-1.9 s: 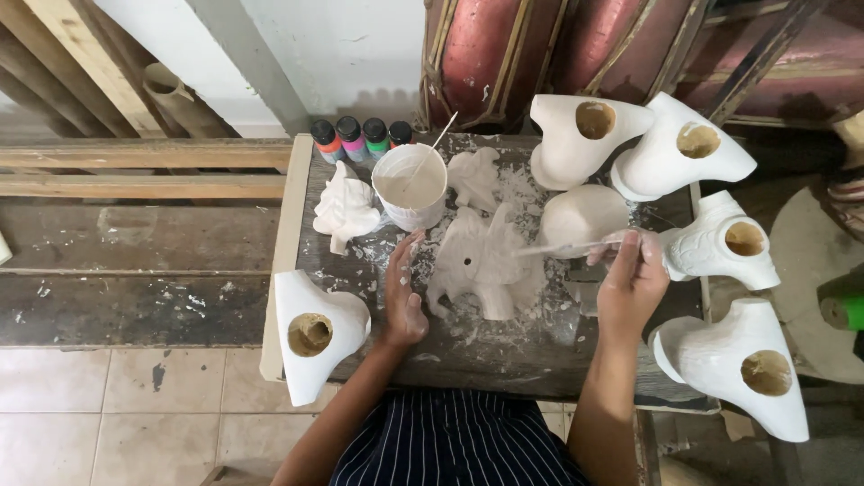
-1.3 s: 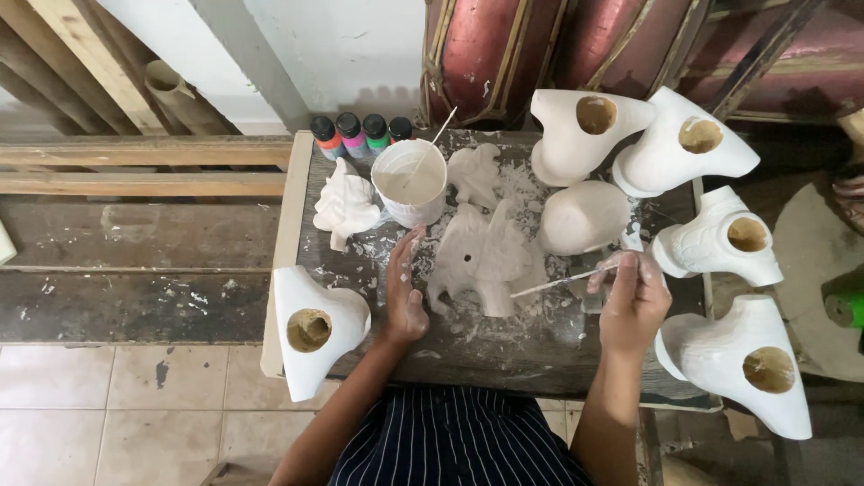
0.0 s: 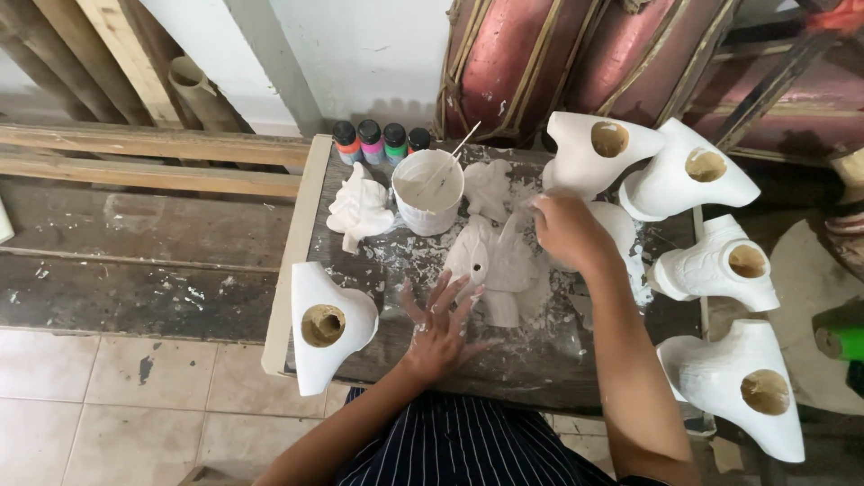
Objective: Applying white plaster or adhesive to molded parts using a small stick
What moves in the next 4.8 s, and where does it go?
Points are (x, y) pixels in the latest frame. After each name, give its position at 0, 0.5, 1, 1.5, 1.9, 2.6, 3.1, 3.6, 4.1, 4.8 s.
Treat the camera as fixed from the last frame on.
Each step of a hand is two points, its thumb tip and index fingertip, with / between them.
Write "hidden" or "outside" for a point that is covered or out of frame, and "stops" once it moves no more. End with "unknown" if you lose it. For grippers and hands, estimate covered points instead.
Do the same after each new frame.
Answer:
molded plaster head piece with neck: (495, 263) (494, 265) (497, 276) (507, 278) (504, 274) (500, 275) (499, 277) (496, 275) (497, 264) (492, 260)
left hand: (504, 343)/(484, 285) (492, 328)/(469, 279) (494, 342)/(453, 295) (489, 338)/(428, 283) (490, 338)/(483, 300) (476, 346)/(512, 293) (475, 353)/(498, 275) (482, 349)/(492, 281) (501, 327)/(478, 274) (487, 321)/(482, 315)
right hand: (537, 210)/(532, 203) (536, 231)/(526, 217) (555, 240)/(535, 210) (561, 235)/(543, 210) (552, 228)/(536, 206) (547, 237)/(530, 214) (544, 239)/(526, 217) (544, 233)/(525, 212) (535, 222)/(520, 203) (533, 219)/(514, 200)

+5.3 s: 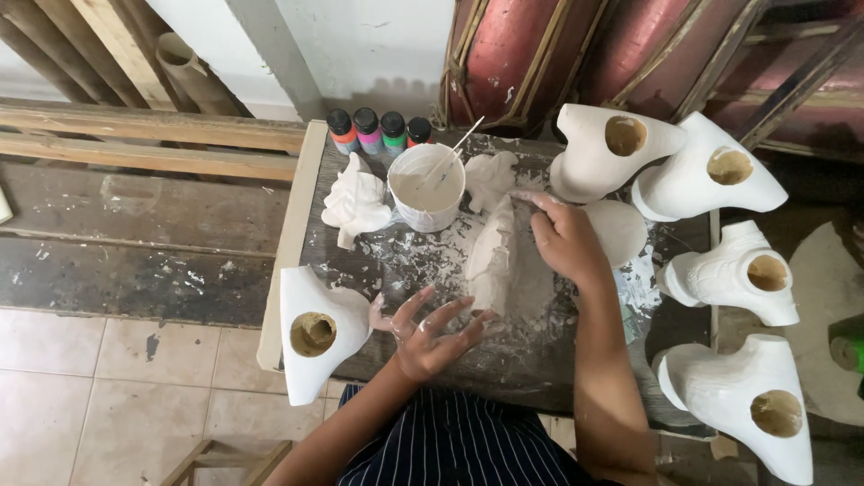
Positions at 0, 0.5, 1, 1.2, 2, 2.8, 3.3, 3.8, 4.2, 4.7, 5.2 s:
thin plaster-coated brush: hidden hidden (455, 146) (463, 151) (456, 156) (485, 175) (575, 227) (572, 226) (568, 225) (574, 234) (571, 244)
small white stirring stick: (458, 144) (458, 144) (458, 144) (461, 154) (455, 159) (470, 165) stops
left hand: (487, 331)/(489, 323) (487, 329)/(491, 320) (495, 325)/(472, 331) (486, 331)/(460, 333) (490, 317)/(494, 317) stops
right hand: (537, 216)/(522, 194) (540, 201)/(523, 184) (464, 152)/(470, 128) (454, 159)/(476, 155) (453, 161)/(460, 151) (534, 157)/(526, 157) (655, 200)/(655, 207) (648, 205)/(650, 208) (641, 206)/(651, 202) (654, 216)/(663, 214) (649, 232)/(655, 232)

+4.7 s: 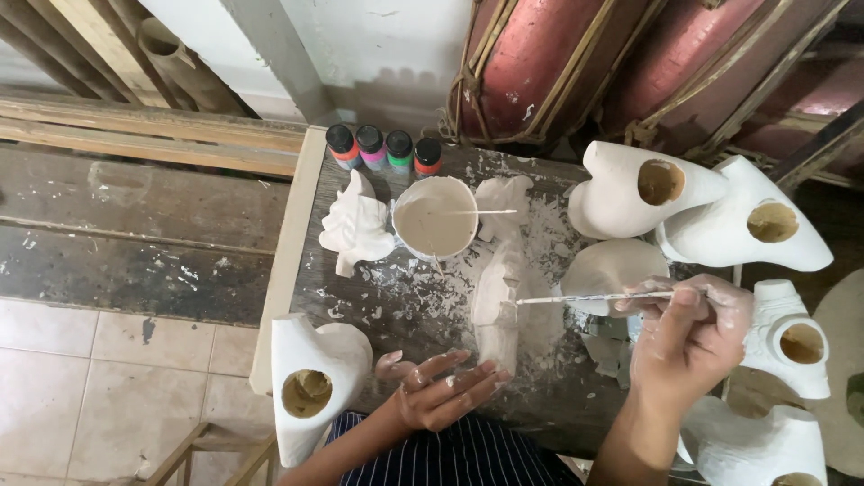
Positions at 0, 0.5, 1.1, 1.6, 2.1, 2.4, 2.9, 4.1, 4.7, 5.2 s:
thin plaster-coated brush: (594, 297) (592, 316) (569, 337) (579, 336) (581, 311) (571, 295) (574, 295) (451, 241) (586, 279) (579, 284)
left hand: (499, 379)/(503, 378) (499, 379)/(502, 380) (499, 383)/(500, 378) (504, 381)/(488, 384) (498, 386)/(504, 378) (496, 378)/(503, 378) (503, 381)/(498, 379) (499, 378)/(502, 379) (505, 376)/(486, 389) (495, 378)/(507, 380)
right hand: (688, 292)/(697, 288) (683, 318)/(689, 315) (640, 363)/(633, 360) (659, 362)/(633, 371) (671, 335)/(662, 329) (645, 308)/(648, 297) (654, 309)/(647, 301) (448, 244)/(462, 248) (672, 290)/(673, 277) (662, 295)/(652, 285)

